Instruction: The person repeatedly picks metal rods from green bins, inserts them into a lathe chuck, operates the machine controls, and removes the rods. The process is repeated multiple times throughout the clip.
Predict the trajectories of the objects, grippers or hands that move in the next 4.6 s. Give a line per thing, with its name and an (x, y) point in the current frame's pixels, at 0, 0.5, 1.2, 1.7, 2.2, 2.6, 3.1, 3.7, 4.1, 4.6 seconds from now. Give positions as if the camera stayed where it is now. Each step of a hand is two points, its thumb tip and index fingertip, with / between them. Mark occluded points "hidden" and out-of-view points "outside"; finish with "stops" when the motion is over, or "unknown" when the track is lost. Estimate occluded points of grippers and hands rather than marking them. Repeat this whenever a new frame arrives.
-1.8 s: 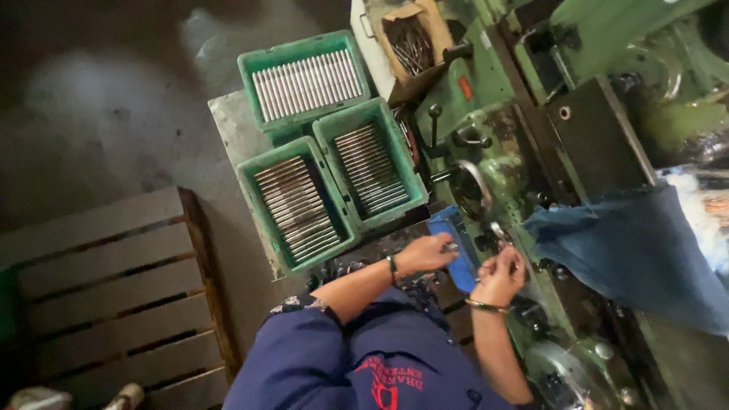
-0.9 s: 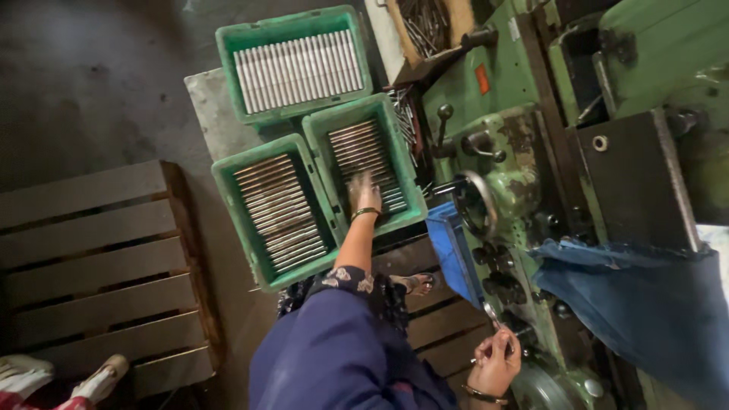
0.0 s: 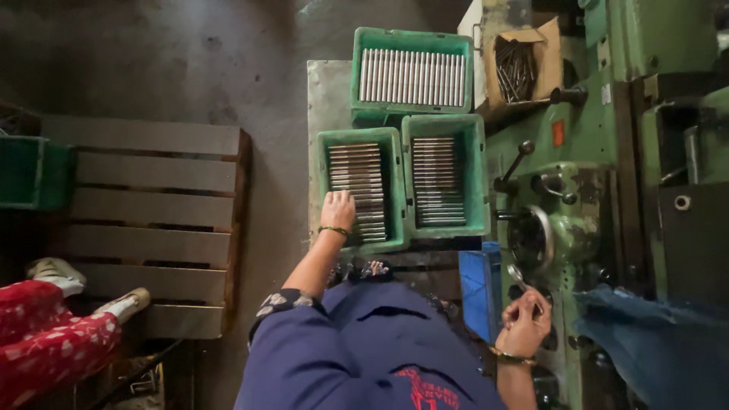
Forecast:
steel rod: (358, 200) (363, 200) (467, 234) (496, 273) (491, 275) (503, 288) (467, 306) (477, 315) (489, 305) (520, 298)
ring-shaped metal lathe dog: (517, 277) (497, 269) (520, 266) (511, 268) (502, 273) (514, 288) (509, 290) (510, 290) (528, 288) (533, 296)
left hand: (349, 200)/(348, 199) (353, 196)/(352, 194) (486, 196)/(499, 203) (507, 246)/(524, 260) (507, 245)/(508, 277) (524, 266)/(524, 282) (525, 303)/(511, 301) (531, 305)/(511, 304) (546, 305)/(531, 298) (545, 314)/(537, 306)
right hand: (532, 295)/(529, 290) (513, 288)/(510, 283) (535, 286)/(529, 279) (516, 290)/(513, 283) (510, 296)/(504, 288) (531, 324)/(512, 322) (524, 327)/(536, 324) (530, 316)/(534, 315) (546, 315)/(555, 319) (548, 326)/(550, 328)

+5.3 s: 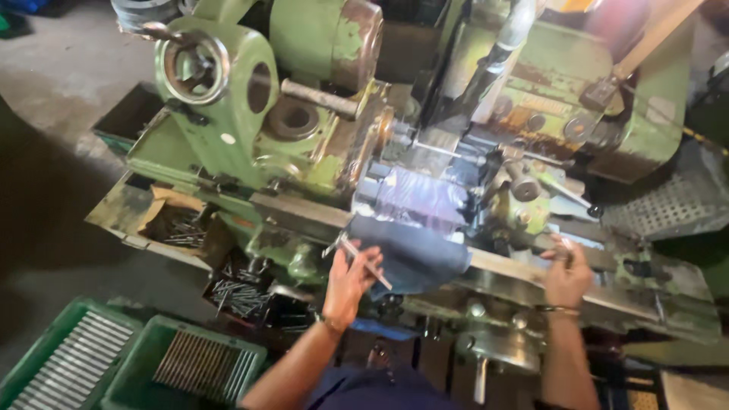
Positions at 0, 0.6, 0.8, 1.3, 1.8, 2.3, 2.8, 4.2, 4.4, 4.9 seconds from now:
steel rod: (367, 263) (444, 165) (441, 165) (435, 165) (443, 154) (437, 153) (437, 153) (457, 146) stops
steel rod: (436, 149) (457, 153) (451, 151) (451, 150) (446, 141) (438, 166) (435, 168) (492, 205) (472, 235) (404, 296)
ring-shaped metal lathe dog: (341, 240) hidden hidden hidden hidden (421, 144) (419, 145) (476, 142) (476, 142) hidden
ring-shaped metal lathe dog: (415, 142) (415, 142) (415, 142) (415, 142) (418, 141) hidden hidden (466, 184) (443, 215) (400, 270)
steel tailstock lever with black knob: (566, 194) (571, 186) (571, 184) (570, 180) (563, 188) (563, 184) (565, 188) (589, 183) stops
left hand: (360, 257)/(359, 248) (451, 141)/(454, 149) (448, 146)/(452, 157) (444, 143)/(446, 149) (436, 132)/(438, 136) (432, 138)/(431, 143) (434, 141)/(430, 144) (489, 178)/(489, 171) (469, 207)/(470, 200) (418, 283)/(411, 255)
right hand: (562, 244)/(556, 238) (588, 193)/(590, 194) (589, 192)/(591, 195) (590, 191)/(590, 192) (578, 204)/(582, 209) (580, 202)/(583, 205) (580, 204)/(583, 205) (576, 323)/(579, 323) (576, 326)/(577, 321) (469, 296)/(467, 298)

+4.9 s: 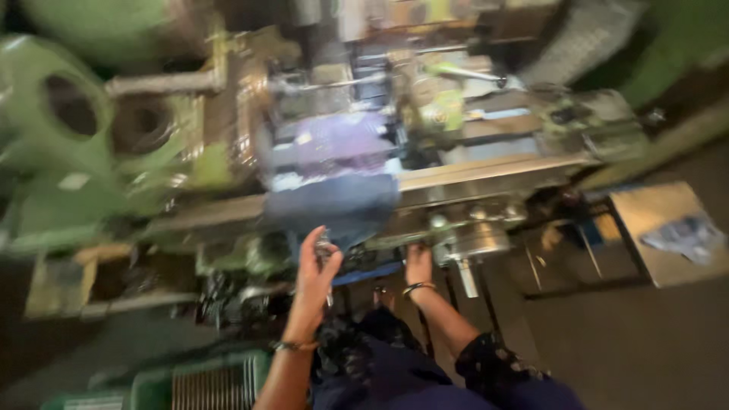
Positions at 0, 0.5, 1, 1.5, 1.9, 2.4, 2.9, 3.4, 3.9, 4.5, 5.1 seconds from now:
steel rod: (327, 273) (273, 332) (241, 364) (246, 345) (263, 337) (213, 362) (225, 370) hidden hidden hidden hidden
steel rod: hidden hidden hidden hidden hidden hidden hidden hidden outside outside (244, 368)
ring-shaped metal lathe dog: (325, 246) (282, 313) (250, 346) (255, 328) (285, 281) (316, 294) (303, 297) (269, 322) (239, 361) (230, 364) (247, 346)
left hand: (337, 255)/(323, 229) (284, 313)/(273, 315) (252, 338)/(245, 350) (249, 329)/(243, 331) (274, 341)/(269, 336) (211, 354)/(212, 350) (214, 361)/(215, 383) outside outside (158, 406)/(177, 383) (210, 361)/(246, 338)
right hand: (412, 237)/(413, 238) (308, 284)/(299, 299) (272, 321)/(273, 335) (276, 315)/(279, 321) (303, 278)/(304, 275) (334, 288)/(333, 285) (318, 289)/(319, 289) (280, 312)/(282, 311) (250, 352)/(251, 349) (242, 358)/(242, 354) (266, 349)/(265, 339)

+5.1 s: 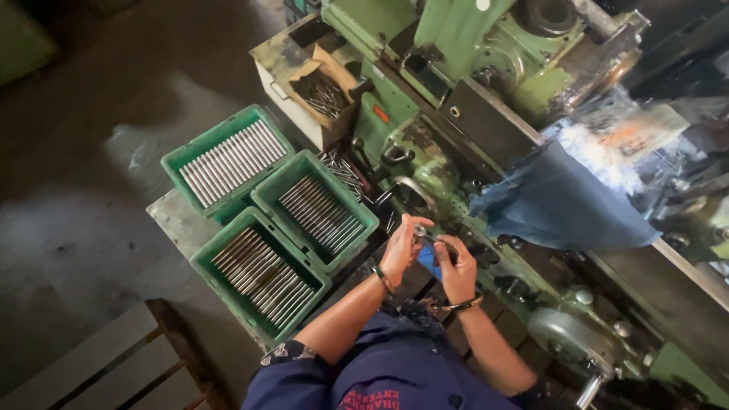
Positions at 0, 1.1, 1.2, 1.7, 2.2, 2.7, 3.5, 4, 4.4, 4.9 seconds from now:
steel rod: hidden hidden hidden hidden hidden hidden (649, 122) (649, 122) (634, 139) (622, 144)
steel rod: (415, 243) (428, 242) (411, 267) (425, 288) (435, 286) (448, 258) (415, 255) (665, 122) (635, 141) (624, 146)
ring-shaped metal lathe dog: (423, 231) (431, 237) (424, 238) (438, 255) (442, 250) (455, 249) (388, 241) (637, 105) hidden hidden
left hand: (405, 216)/(430, 225) (448, 244)/(436, 236) (441, 244)/(433, 247) (451, 260)/(443, 267) (454, 248)/(446, 258) (468, 254)/(458, 247) (403, 239)/(406, 238) (641, 136)/(636, 136) (641, 132)/(636, 145) (630, 133)/(627, 141)
right hand: (437, 246)/(438, 240) (475, 267)/(460, 270) (464, 261)/(461, 257) (459, 275)/(463, 265) (463, 257)/(474, 246) (481, 257)/(491, 248) (595, 255)/(589, 251) outside outside outside

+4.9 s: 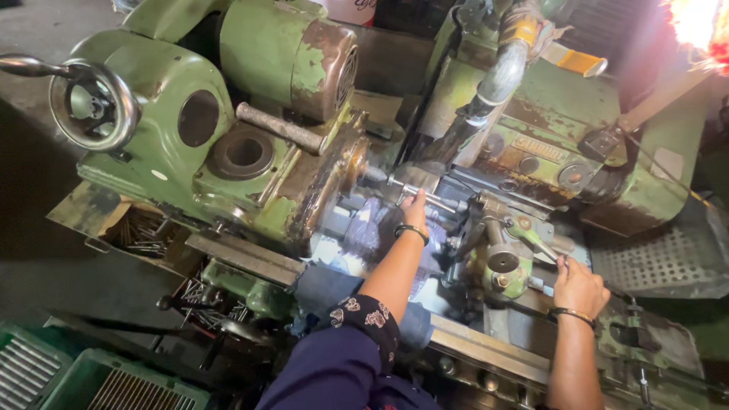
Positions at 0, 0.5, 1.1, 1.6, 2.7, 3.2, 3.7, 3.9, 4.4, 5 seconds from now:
steel rod: (424, 195) (428, 196) (427, 194) (413, 203) (407, 205) (413, 203) (431, 213) (435, 251) (372, 339) (292, 367)
steel rod: (412, 207) (414, 208) (412, 205) (419, 184) (420, 185) (421, 185) (437, 195) (437, 195) (437, 195) hidden
ring-shaped metal lathe dog: (392, 180) (392, 180) (392, 180) hidden hidden hidden hidden (446, 216) (384, 318) (299, 358)
ring-shaped metal lathe dog: hidden hidden hidden (396, 175) (395, 177) (392, 176) (405, 187) (411, 192) (411, 192) hidden
steel tailstock lever with black knob: (544, 248) (545, 249) (546, 249) (536, 252) (538, 249) (550, 245) (560, 251) stops
left hand: (422, 187)/(425, 192) (423, 187)/(427, 192) (423, 185)/(425, 190) (411, 172)/(414, 178) (407, 175)/(409, 175) (410, 172)/(411, 176) (437, 191)/(435, 183) (452, 244)/(450, 230) (391, 337)/(394, 307) (311, 363)/(302, 356)
right hand: (560, 261)/(568, 260) (560, 262)/(566, 262) (560, 267)/(567, 261) (549, 276)/(554, 268) (551, 273)/(556, 268) (577, 263)/(580, 255) outside/(585, 407) (544, 389)/(547, 384) outside/(537, 407) (330, 354)/(316, 356)

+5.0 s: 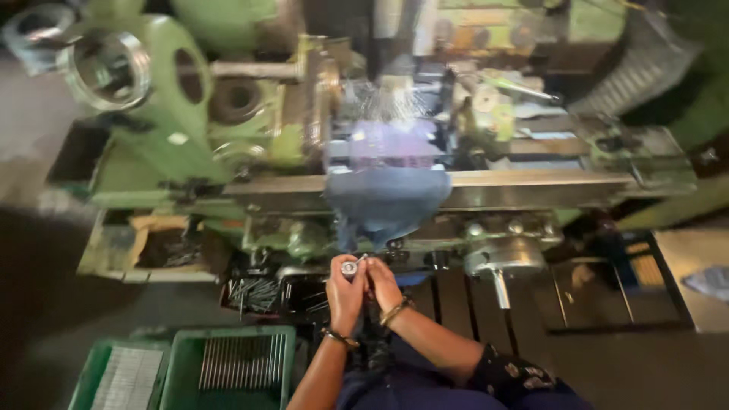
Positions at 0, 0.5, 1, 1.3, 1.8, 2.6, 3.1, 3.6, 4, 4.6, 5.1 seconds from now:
steel rod: (349, 277) (282, 345) (282, 344) (282, 333) (292, 323) (243, 363) (245, 369) hidden hidden hidden hidden
steel rod: hidden hidden hidden hidden hidden hidden hidden outside outside (203, 366) (291, 332)
ring-shaped metal lathe dog: (351, 268) (306, 335) (283, 335) (281, 325) (324, 270) (346, 288) (318, 299) (281, 316) (278, 326) (268, 326) (293, 320)
left hand: (361, 262)/(352, 262) (320, 320)/(302, 327) (291, 316)/(285, 330) (284, 307)/(284, 317) (293, 327)/(292, 320) (241, 352)/(226, 361) (244, 352)/(225, 374) outside outside (171, 365)/(198, 356) (263, 319)/(293, 302)
right hand: (374, 259)/(364, 266) (331, 307)/(326, 325) (312, 310)/(312, 321) (306, 306)/(305, 305) (343, 267)/(343, 267) (364, 281)/(363, 280) (336, 288)/(336, 288) (300, 301)/(298, 302) (296, 312)/(294, 313) (290, 315)/(288, 315) (312, 316)/(309, 313)

